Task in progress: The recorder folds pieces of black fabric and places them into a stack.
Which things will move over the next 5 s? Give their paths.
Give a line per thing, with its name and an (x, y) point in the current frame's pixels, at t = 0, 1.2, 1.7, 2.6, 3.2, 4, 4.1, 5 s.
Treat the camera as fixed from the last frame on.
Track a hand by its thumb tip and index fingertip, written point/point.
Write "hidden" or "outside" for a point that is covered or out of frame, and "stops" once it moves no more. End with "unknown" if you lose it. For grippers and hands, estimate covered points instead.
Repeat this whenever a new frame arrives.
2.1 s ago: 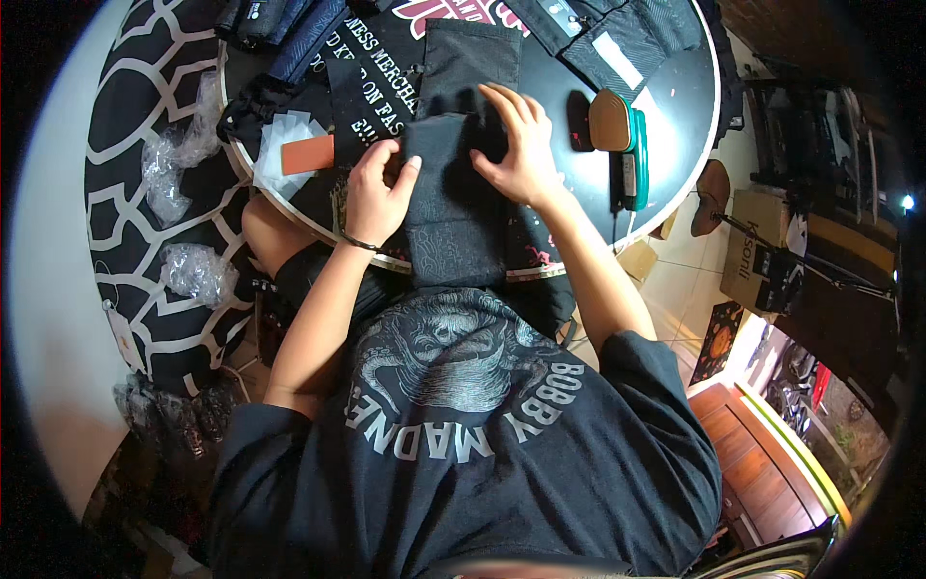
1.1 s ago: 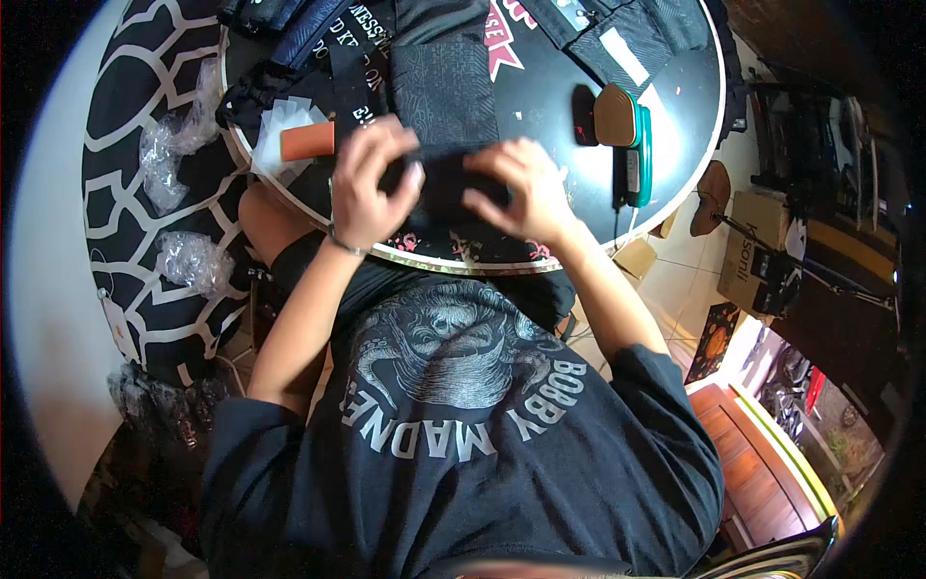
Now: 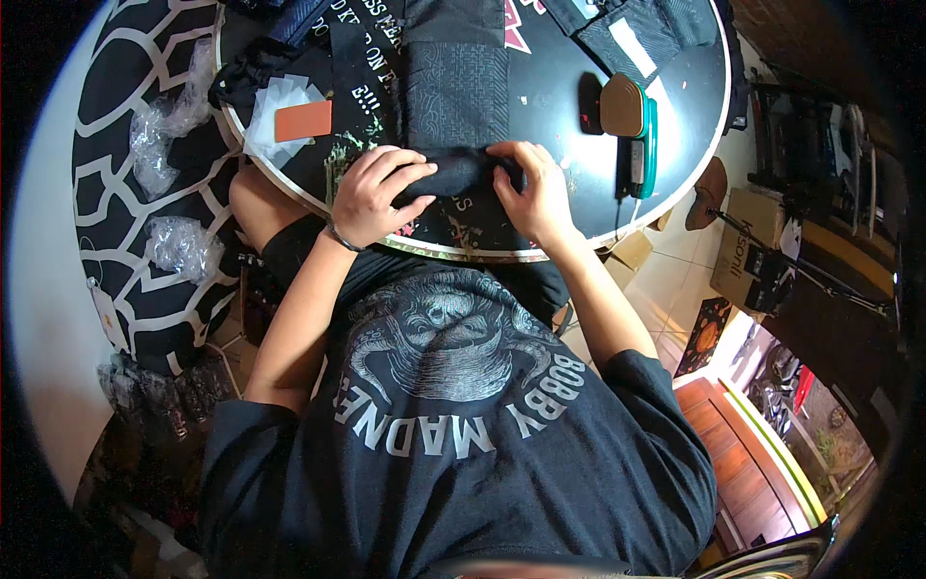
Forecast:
black patterned fabric pouch: (457, 96) (459, 122) (460, 113) (459, 93) (460, 88) (452, 95) (449, 94) (451, 83)
left hand: (425, 194)/(428, 166) (423, 216)/(430, 207) (430, 213)/(425, 195) (430, 196)/(435, 174) (431, 165)/(427, 147) (440, 165)/(438, 143) (439, 161)/(436, 143) (429, 89)/(416, 105)
right hand: (499, 171)/(495, 151) (494, 213)/(501, 200) (482, 223)/(471, 195) (478, 188)/(473, 170) (481, 176)/(471, 146) (476, 173)/(468, 147) (480, 172)/(468, 142) (471, 133)/(463, 102)

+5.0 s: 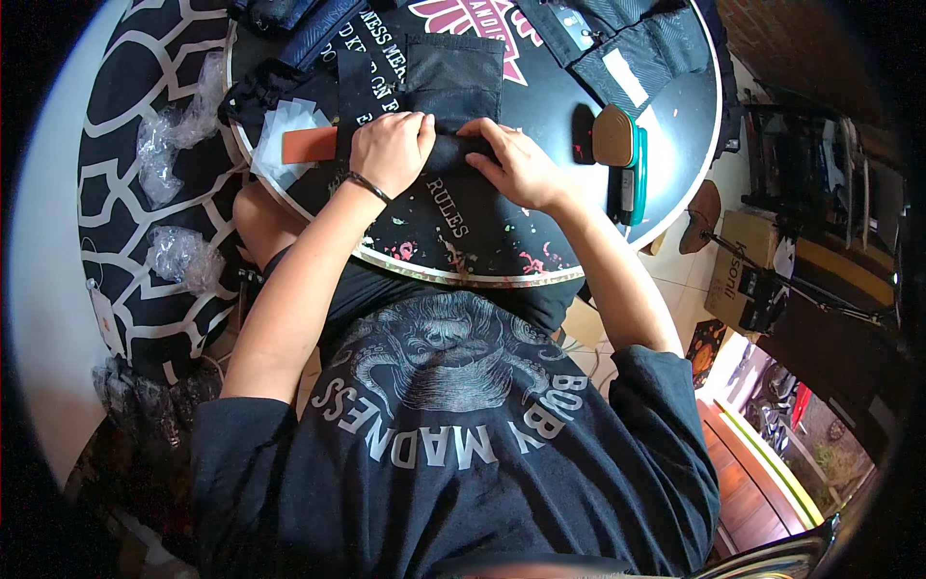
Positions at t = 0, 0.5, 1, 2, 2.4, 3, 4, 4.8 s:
black patterned fabric pouch: (451, 113) (452, 95) (451, 111) (461, 105) (451, 100) (446, 81) (453, 138) (428, 159)
left hand: (431, 119)/(417, 133) (433, 103)/(416, 114) (441, 134)/(428, 122) (451, 88)/(433, 98) (423, 84)/(412, 87) (416, 49)/(396, 56) (452, 115)/(455, 88) (462, 170)/(413, 92)
right hand: (469, 162)/(462, 132) (464, 159)/(451, 126) (464, 161)/(459, 123) (473, 153)/(464, 115) (475, 124)/(472, 84) (471, 73)/(468, 59) (465, 151)/(450, 112) (453, 206)/(472, 194)

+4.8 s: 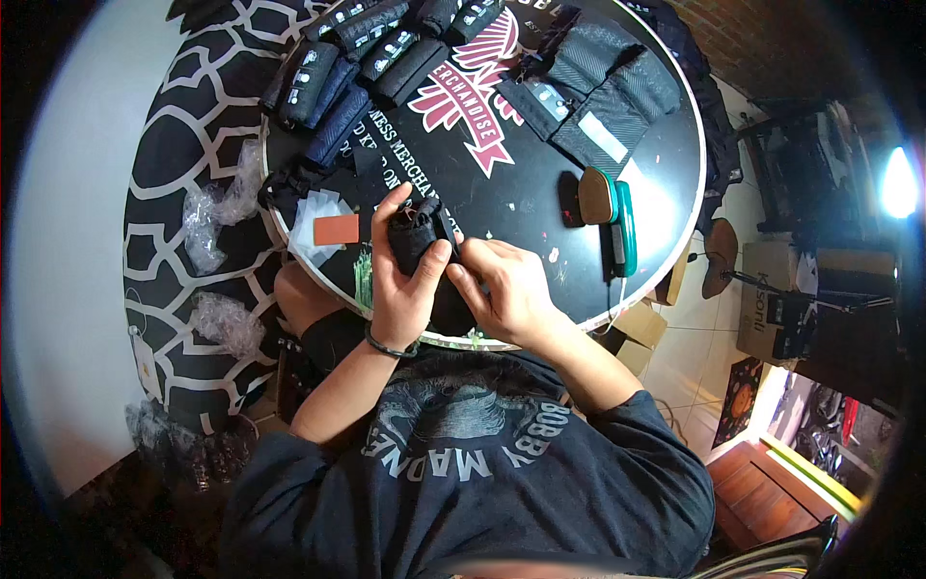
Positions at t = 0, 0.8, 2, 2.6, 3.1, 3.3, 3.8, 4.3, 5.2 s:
black patterned fabric pouch: (420, 239) (418, 269) (444, 186) (385, 44) (396, 47) (391, 56) stops
navy blue fabric pouch: (570, 72) (570, 72) (570, 72) (570, 72) (570, 72) (563, 61) (571, 62) (579, 52) (515, 122)
left hand: (447, 245)/(406, 186) (438, 270)/(421, 223) (462, 200)/(445, 158) (372, 69)/(378, 27) (394, 88)/(392, 53) (413, 103)/(406, 73) (469, 173)/(464, 142) (474, 173)/(468, 144) (358, 492)/(377, 485)
right hand: (446, 275)/(462, 265) (449, 302)/(475, 303) (443, 239)/(482, 166) (444, 301)/(444, 249) (583, 147)/(584, 102) (574, 26)/(568, 13) (581, 23)/(576, 12) (585, 14)/outside unknown

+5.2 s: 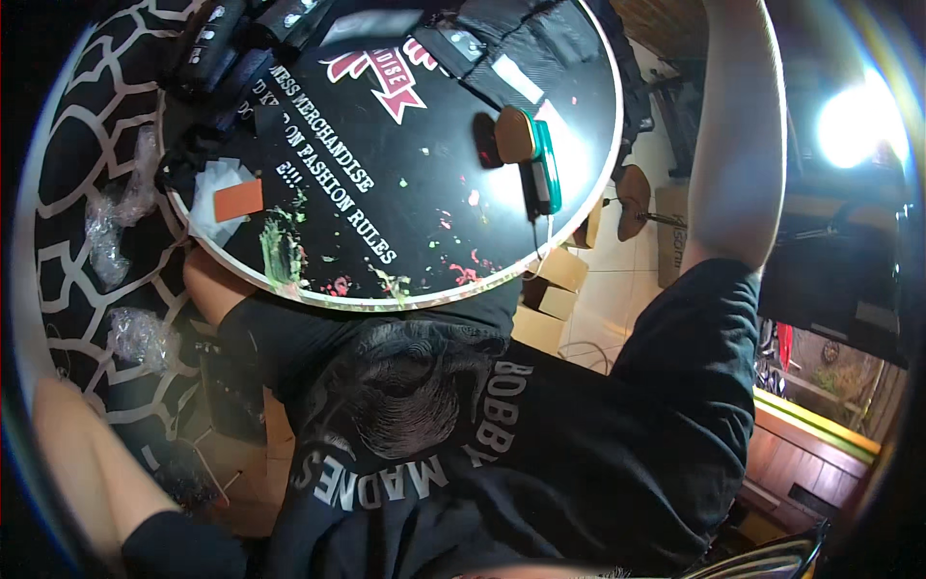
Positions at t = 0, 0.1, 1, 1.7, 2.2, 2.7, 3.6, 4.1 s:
navy blue fabric pouch: (438, 48) (423, 62) (444, 154) (364, 134) (367, 151) stops
left hand: (329, 507)/(351, 491) (374, 512)/(398, 496) unknown

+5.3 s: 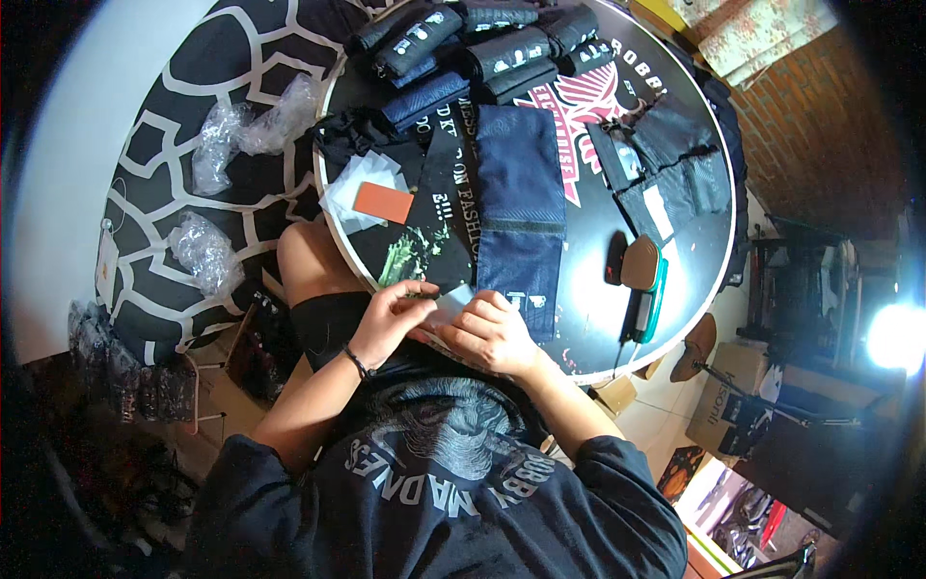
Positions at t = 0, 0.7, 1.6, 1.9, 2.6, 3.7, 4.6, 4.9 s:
navy blue fabric pouch: (519, 220) (526, 225) (555, 199) (529, 247) (514, 261) (518, 254) (520, 243) (517, 243)
translucent transfer film strip: (451, 304) (355, 191) hidden hidden hidden hidden hidden hidden
left hand: (428, 305)/(435, 296) (362, 225)/(361, 206) (474, 150)/(524, 174) (517, 206)/(509, 176) (517, 178)/(521, 168) (463, 354)/(476, 340) (470, 328)/(480, 328) (466, 339)/(473, 325)
right hand: (450, 341)/(440, 328) (529, 142)/(532, 105) (562, 286)/(551, 256) (508, 340)/(501, 313) (488, 368)/(484, 337) (514, 362)/(514, 341) (514, 356)/(509, 333) (509, 353)/(513, 328)

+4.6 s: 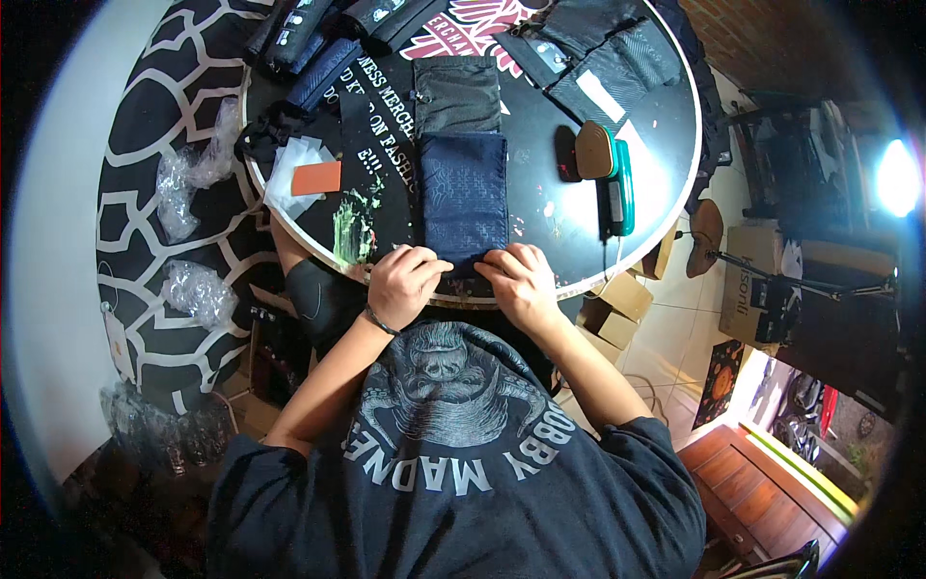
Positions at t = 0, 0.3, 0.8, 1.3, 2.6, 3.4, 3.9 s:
navy blue fabric pouch: (463, 171) (461, 171) (463, 163) (461, 160) (460, 148) (459, 139) (459, 127)
left hand: (437, 270)/(446, 266) (437, 282)/(439, 265) (440, 254)/(432, 244) (431, 241)/(418, 242) (440, 209)/(430, 205) (446, 212)/(449, 183) (445, 196)/(452, 160)
right hand: (492, 285)/(477, 263) (488, 284)/(481, 257) (485, 255)/(490, 236) (481, 244)/(494, 236) (483, 223)/(482, 202) (483, 197)/(482, 176) (474, 195)/(464, 164)

